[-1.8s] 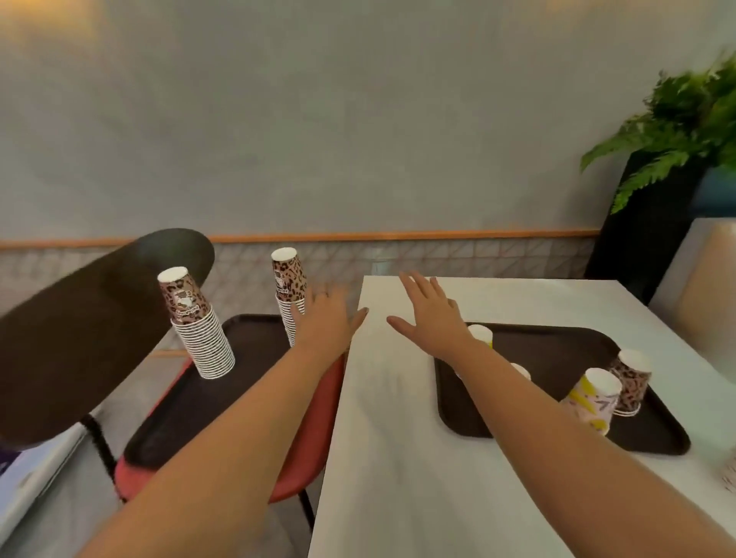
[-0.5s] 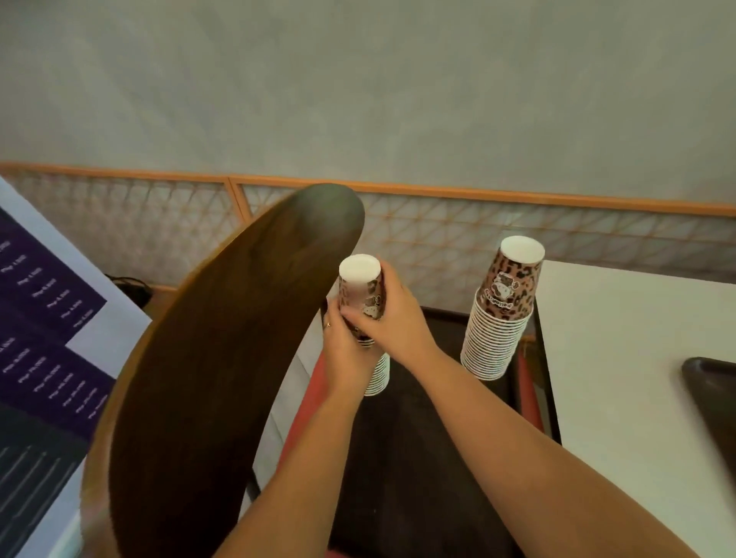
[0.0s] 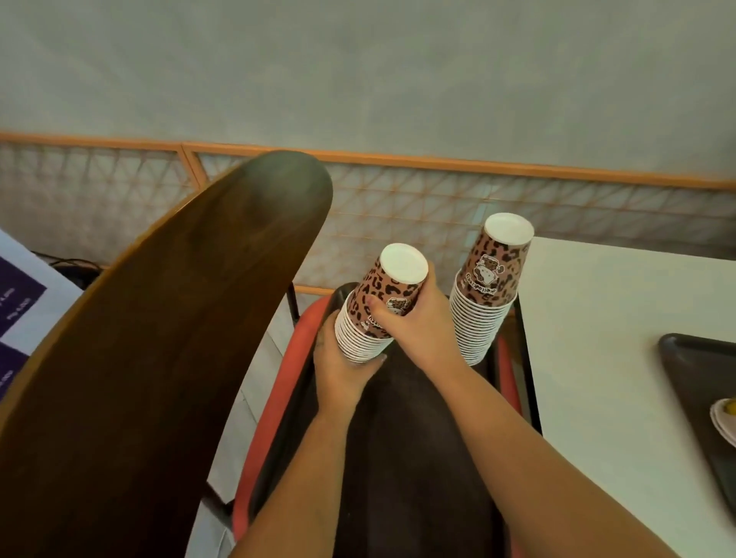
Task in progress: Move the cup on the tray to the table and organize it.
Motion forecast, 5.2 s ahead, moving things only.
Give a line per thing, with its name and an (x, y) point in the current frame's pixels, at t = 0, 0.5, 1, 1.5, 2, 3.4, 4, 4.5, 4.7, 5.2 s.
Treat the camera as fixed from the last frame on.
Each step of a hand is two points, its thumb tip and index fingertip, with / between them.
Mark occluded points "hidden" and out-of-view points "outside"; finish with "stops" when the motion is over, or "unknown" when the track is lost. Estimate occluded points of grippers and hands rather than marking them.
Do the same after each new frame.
stack of leopard-print paper cups: (377, 306) (410, 314) (729, 428) outside outside outside stops
left hand: (392, 349)/(343, 306) (412, 377)/(368, 323) (635, 489)/(561, 395) outside outside outside outside (627, 380)/(552, 329) (550, 356)/(481, 305) (506, 350)/(456, 294)
right hand: (367, 301)/(401, 254) (396, 310)/(440, 259) (731, 413)/outside unknown

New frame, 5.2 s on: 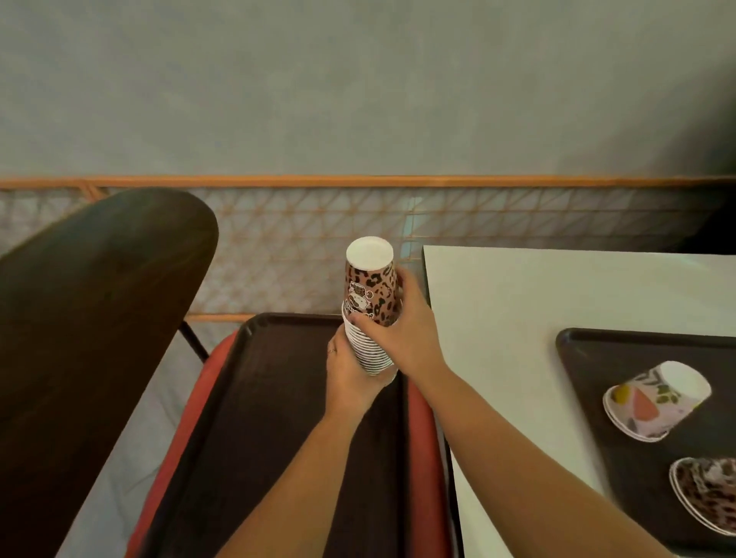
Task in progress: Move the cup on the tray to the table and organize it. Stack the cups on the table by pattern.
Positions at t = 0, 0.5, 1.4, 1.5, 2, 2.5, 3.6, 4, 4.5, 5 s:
stack of leopard-print paper cups: (371, 308) (395, 305) (643, 354) outside outside outside outside outside stops
left hand: (402, 370)/(353, 318) (405, 365)/(369, 325) (645, 482)/(574, 381) outside/(655, 423) outside outside outside outside outside outside
right hand: (349, 315)/(387, 263) (373, 307)/(406, 271) (721, 417)/outside outside outside outside outside unknown

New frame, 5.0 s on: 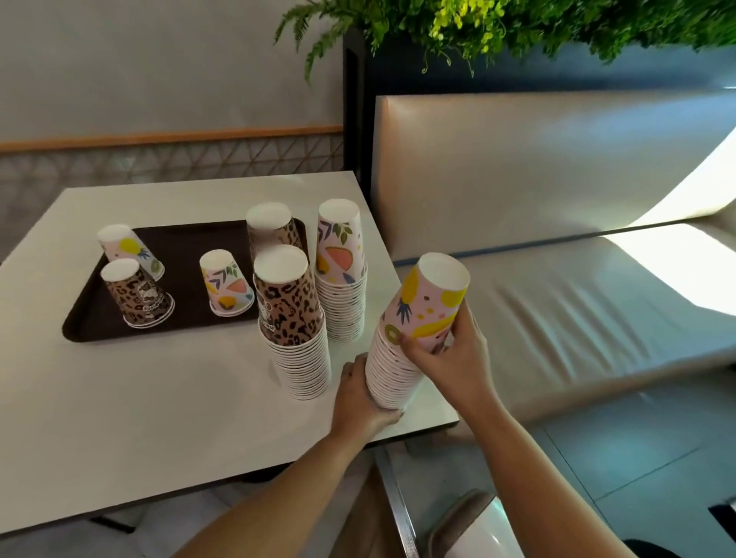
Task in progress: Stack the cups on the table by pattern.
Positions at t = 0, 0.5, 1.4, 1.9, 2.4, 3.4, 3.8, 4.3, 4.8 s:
tall stack of pink fruit-print cups: (413, 334) (360, 336) outside outside outside (5, 220) (4, 232) (45, 241) (39, 230)
few nested pink fruit-print cups: hidden hidden hidden hidden hidden hidden outside outside (52, 192)
left hand: (407, 413)/(376, 360) (375, 450)/(346, 372) (82, 375)/(59, 320) (10, 321)/outside (28, 297)/outside (65, 286)/(40, 258) (65, 286)/(38, 258) (63, 289)/(33, 262) (60, 282)/(27, 257)
right hand: (388, 338)/(425, 290) (305, 342)/(354, 282) outside outside outside outside outside outside (76, 190)/(109, 174)

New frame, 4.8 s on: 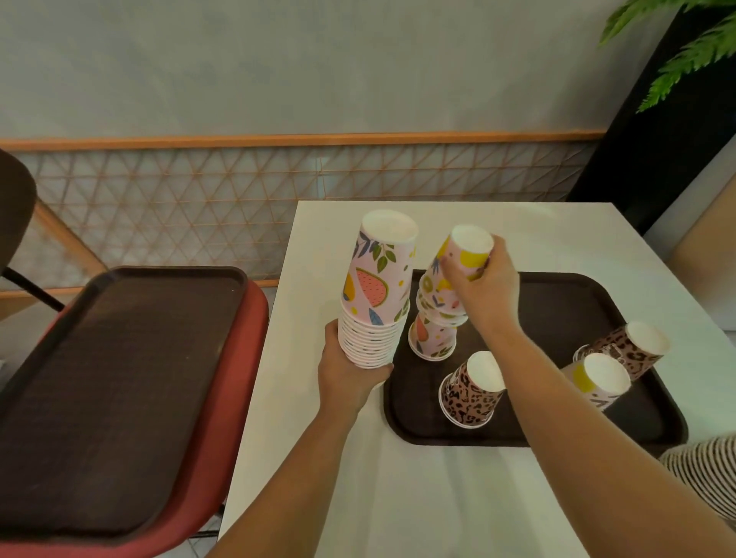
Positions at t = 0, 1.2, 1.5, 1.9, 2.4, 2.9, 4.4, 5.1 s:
tall stack of pink fruit-print cups: (377, 296) (382, 309) (374, 303) (383, 303) (387, 332) (377, 313) (386, 332) (383, 316)
few nested pink fruit-print cups: (453, 274) (437, 320) (437, 320) hidden hidden hidden hidden hidden
few nested pink fruit-print cups: hidden (452, 201) (464, 242) (438, 308) (438, 308) (438, 308) hidden hidden
few nested pink fruit-print cups: hidden hidden hidden hidden (400, 277) (484, 198) (442, 312) hidden
few nested pink fruit-print cups: hidden hidden hidden hidden hidden hidden (439, 241) (443, 287)
left hand: (397, 365)/(355, 324) (403, 376)/(362, 331) (398, 372)/(357, 331) (404, 371)/(363, 328) (414, 373)/(371, 327) (402, 373)/(357, 331) (411, 382)/(369, 334) (407, 372)/(365, 325)
right hand: (441, 257)/(471, 236) (446, 186)/(467, 171) (448, 237)/(484, 214) (432, 267)/(477, 231) (382, 288)/(404, 261) (468, 196)/(491, 185) (430, 227)/(457, 210) (428, 266)/(472, 227)

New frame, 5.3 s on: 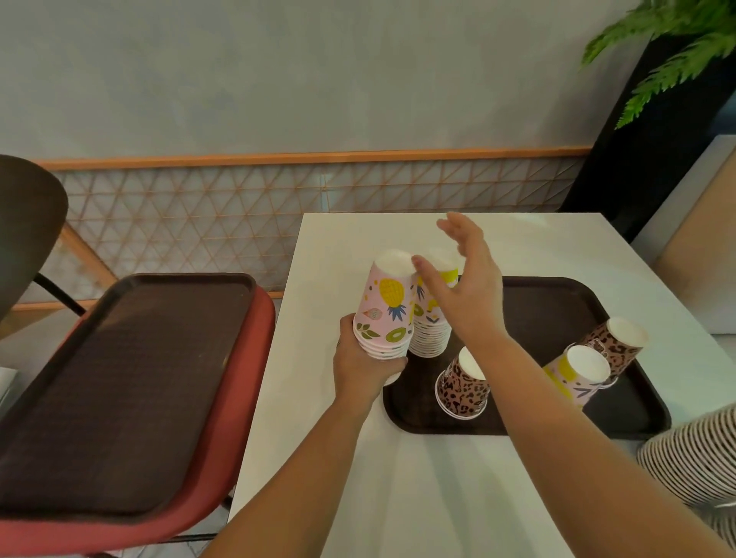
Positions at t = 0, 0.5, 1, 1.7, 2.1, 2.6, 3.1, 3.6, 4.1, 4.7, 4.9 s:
tall stack of pink fruit-print cups: (386, 307) (392, 340) (386, 315) (389, 326) (388, 334) (387, 310) (390, 322) (392, 342) (393, 312) (394, 315) (394, 326)
few nested pink fruit-print cups: hidden (403, 284) (481, 214) (442, 261) (442, 261) (442, 261) hidden hidden hidden hidden hidden
few nested pink fruit-print cups: hidden hidden hidden (393, 300) (416, 264) (452, 223) (442, 268) (442, 268) (442, 268) hidden hidden
few nested pink fruit-print cups: hidden hidden hidden hidden hidden hidden (394, 300) (401, 287) (458, 198) (441, 267) (441, 267)
left hand: (410, 360)/(370, 317) (421, 361)/(381, 317) (410, 359)/(368, 319) (422, 353)/(373, 312) (417, 360)/(375, 325) (413, 350)/(371, 316) (419, 349)/(378, 311) (424, 357)/(381, 312) (417, 356)/(377, 316) (425, 347)/(381, 303) (431, 353)/(378, 301)
right hand: (415, 252)/(450, 213) (388, 277)/(414, 240) (470, 202)/(511, 183) (372, 304)/(400, 251) (403, 253)/(432, 228) (435, 223)/(477, 195) (373, 309)/(406, 256) (390, 289)/(412, 261) (442, 205)/(482, 171) (375, 317)/(398, 273) (374, 313)/(399, 278)

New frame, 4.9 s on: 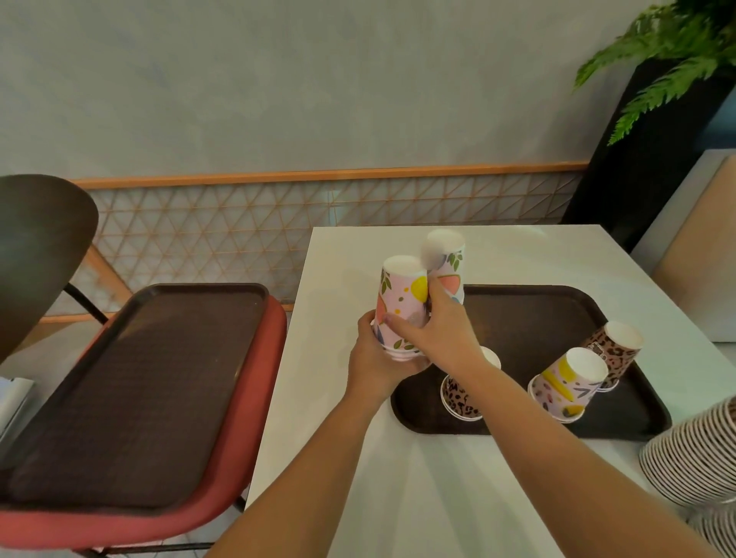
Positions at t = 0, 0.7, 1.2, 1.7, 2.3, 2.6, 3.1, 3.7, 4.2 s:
tall stack of pink fruit-print cups: (400, 328) (399, 314) (395, 311) (399, 307) (407, 289) (408, 283) (406, 272) (461, 178) (445, 247)
few nested pink fruit-print cups: (401, 301) (453, 181) (437, 243) (437, 243) (437, 243) (437, 243) (437, 243) (437, 243) hidden
left hand: (435, 352)/(385, 305) (426, 356)/(387, 317) (422, 356)/(386, 319) (432, 352)/(385, 306) (431, 349)/(385, 302) (426, 342)/(381, 299) (434, 326)/(385, 282) (484, 236)/(445, 195) (456, 281)/(435, 249)
right hand: (382, 314)/(404, 282) (434, 195)/(470, 176) (425, 243)/(474, 203) (377, 316)/(399, 270) (392, 284)/(414, 249) (394, 275)/(418, 245) (384, 283)/(414, 242) (435, 199)/(471, 157) (427, 259)/(449, 229)

